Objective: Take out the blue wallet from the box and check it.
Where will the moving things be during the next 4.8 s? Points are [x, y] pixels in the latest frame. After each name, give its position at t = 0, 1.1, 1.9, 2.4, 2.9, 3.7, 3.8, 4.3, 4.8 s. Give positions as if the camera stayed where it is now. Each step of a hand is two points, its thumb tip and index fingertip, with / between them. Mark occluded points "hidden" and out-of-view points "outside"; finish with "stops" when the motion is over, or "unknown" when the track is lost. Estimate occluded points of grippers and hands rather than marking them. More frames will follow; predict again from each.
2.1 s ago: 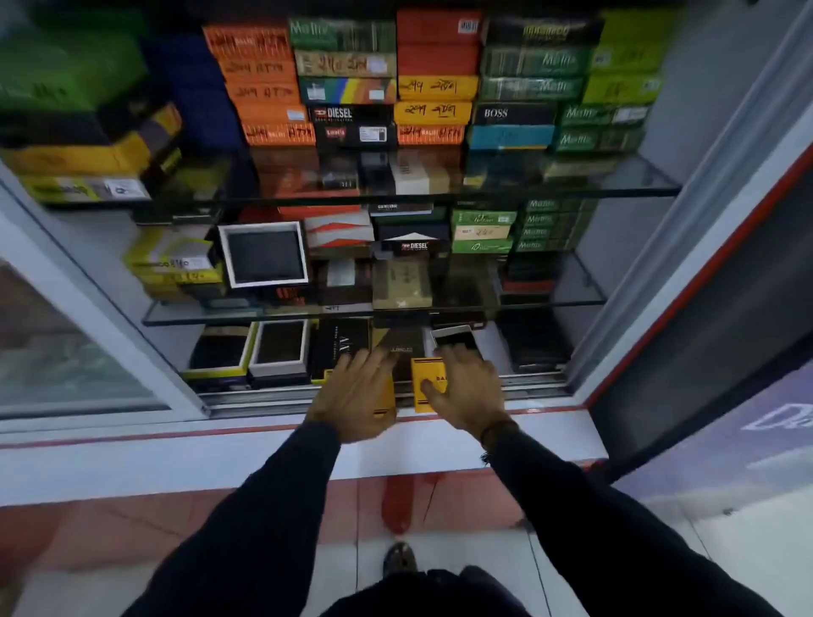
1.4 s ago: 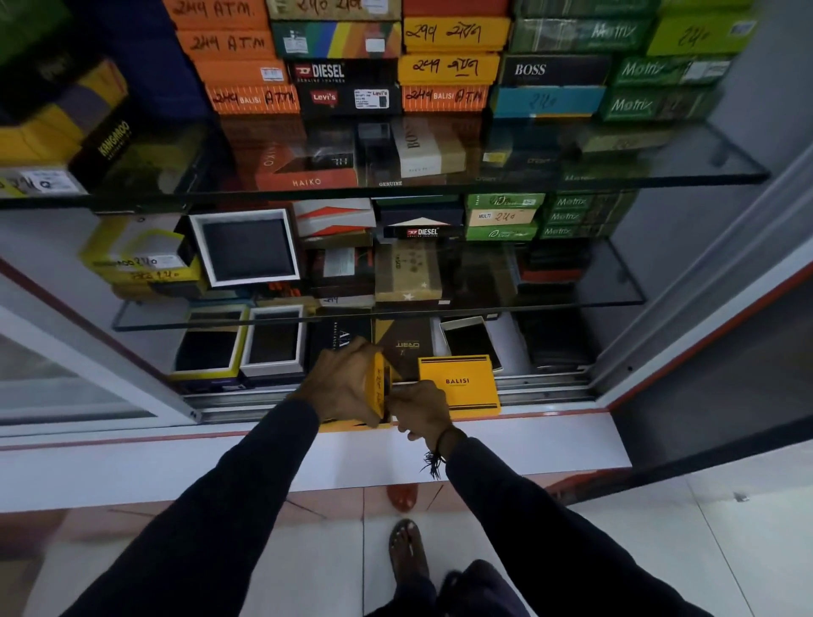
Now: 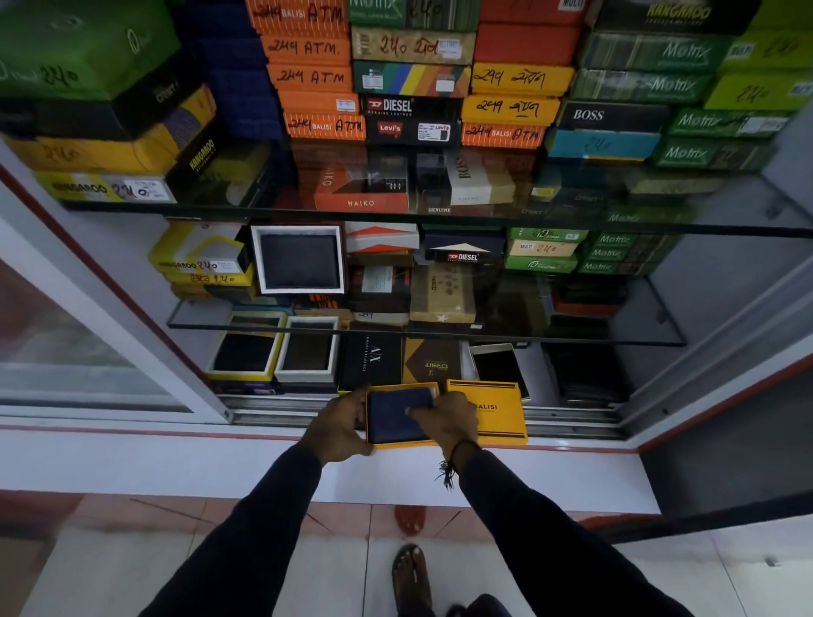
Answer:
yellow box tray: [403, 415] [420, 474] stops
blue wallet: [399, 415] [429, 377] [403, 387] [422, 374] [403, 388] [428, 412] [418, 406] [443, 397] [427, 412]
left hand: [376, 460]/[383, 401] [389, 378]/[404, 389] [361, 383]/[373, 384] [380, 402]/[387, 389] [363, 399]/[373, 390] [395, 425]/[401, 384] [388, 426]/[389, 376] [402, 413]/[422, 395] [394, 414]/[395, 389]
right hand: [406, 409]/[423, 411] [438, 392]/[424, 385] [456, 395]/[453, 399] [396, 397]/[394, 397] [462, 375]/[456, 371] [446, 387]/[432, 395] [457, 379]/[441, 390] [477, 404]/[475, 382] [459, 413]/[462, 394]

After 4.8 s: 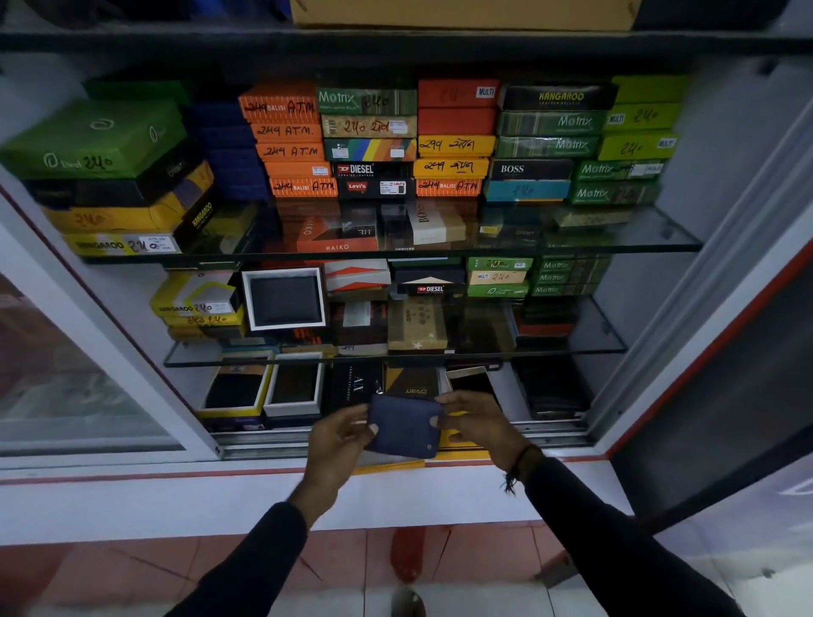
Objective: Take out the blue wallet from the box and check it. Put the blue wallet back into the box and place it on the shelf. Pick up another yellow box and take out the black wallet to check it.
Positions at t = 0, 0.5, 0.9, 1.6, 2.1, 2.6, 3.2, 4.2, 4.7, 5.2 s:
yellow box tray: [389, 457] [384, 431] [383, 430] [404, 324] [398, 288] stops
blue wallet: [404, 426] [383, 437] [381, 434] [404, 327] [398, 290] stops
yellow box lid: [459, 435] [459, 435] [459, 435] [459, 435] [459, 435] [459, 435] [460, 426] [382, 429] [397, 440] [432, 458]
yellow box tray: hidden hidden hidden hidden hidden hidden hidden [452, 430] [458, 420] [433, 432]
black wallet: hidden hidden hidden hidden hidden hidden hidden [449, 431] [457, 421] [432, 432]
left hand: [375, 431]/[374, 406] [358, 443]/[357, 452] [353, 445]/[357, 443] [368, 327]/[367, 308] [363, 291]/[363, 292] [414, 378]/[420, 371] [494, 464]/[493, 389] [350, 467]/[352, 406] [373, 489]/[362, 422] [415, 479]/[410, 417]
right hand: [433, 425]/[436, 408] [404, 432]/[405, 426] [393, 418]/[404, 411] [427, 317]/[446, 308] [419, 283]/[431, 280] [488, 359]/[489, 364] [503, 438]/[496, 443] [477, 421]/[482, 423] [489, 411]/[490, 415] [457, 428]/[463, 428]

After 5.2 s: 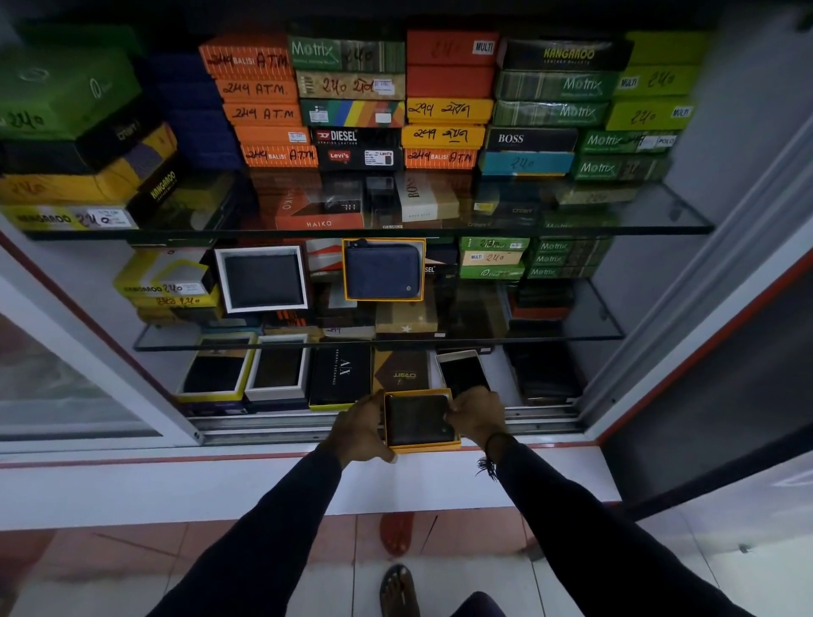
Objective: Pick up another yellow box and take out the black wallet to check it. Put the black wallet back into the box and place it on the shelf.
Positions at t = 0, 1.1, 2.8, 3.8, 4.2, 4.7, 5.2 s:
black wallet: [419, 419] [429, 402] [394, 361] [416, 402] [424, 391] [422, 406] [416, 421]
left hand: [401, 467]/[397, 403] [404, 427]/[398, 386] [348, 401]/[365, 394] [385, 414]/[385, 380] [389, 411]/[397, 385] [395, 424]/[396, 396] [395, 414]/[392, 418]
right hand: [445, 414]/[452, 415] [453, 387]/[450, 387] [351, 383]/[351, 370] [450, 376]/[431, 393] [447, 395]/[445, 381] [452, 403]/[450, 391] [438, 419]/[445, 411]

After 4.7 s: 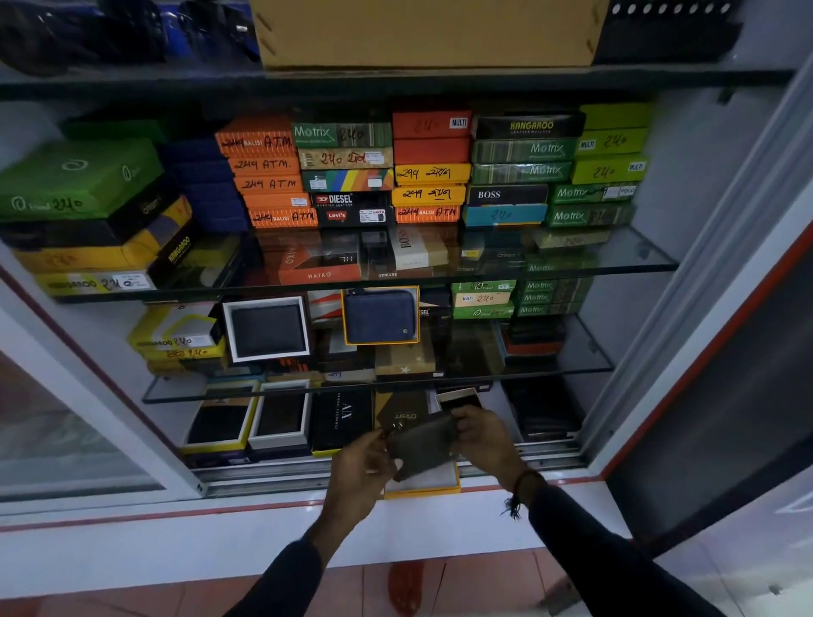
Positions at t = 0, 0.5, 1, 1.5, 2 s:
yellow box tray: [422, 472] [420, 463] [431, 443] [478, 322] [479, 310]
black wallet: [423, 445] [419, 461] [431, 443] [476, 323] [479, 312]
left hand: [397, 465]/[397, 437] [398, 456]/[395, 460] [410, 443]/[404, 431] [453, 324]/[444, 319] [455, 314]/[447, 309]
right hand: [453, 441]/[450, 429] [440, 459]/[447, 450] [455, 445]/[464, 436] [498, 326]/[513, 316] [498, 320]/[514, 309]

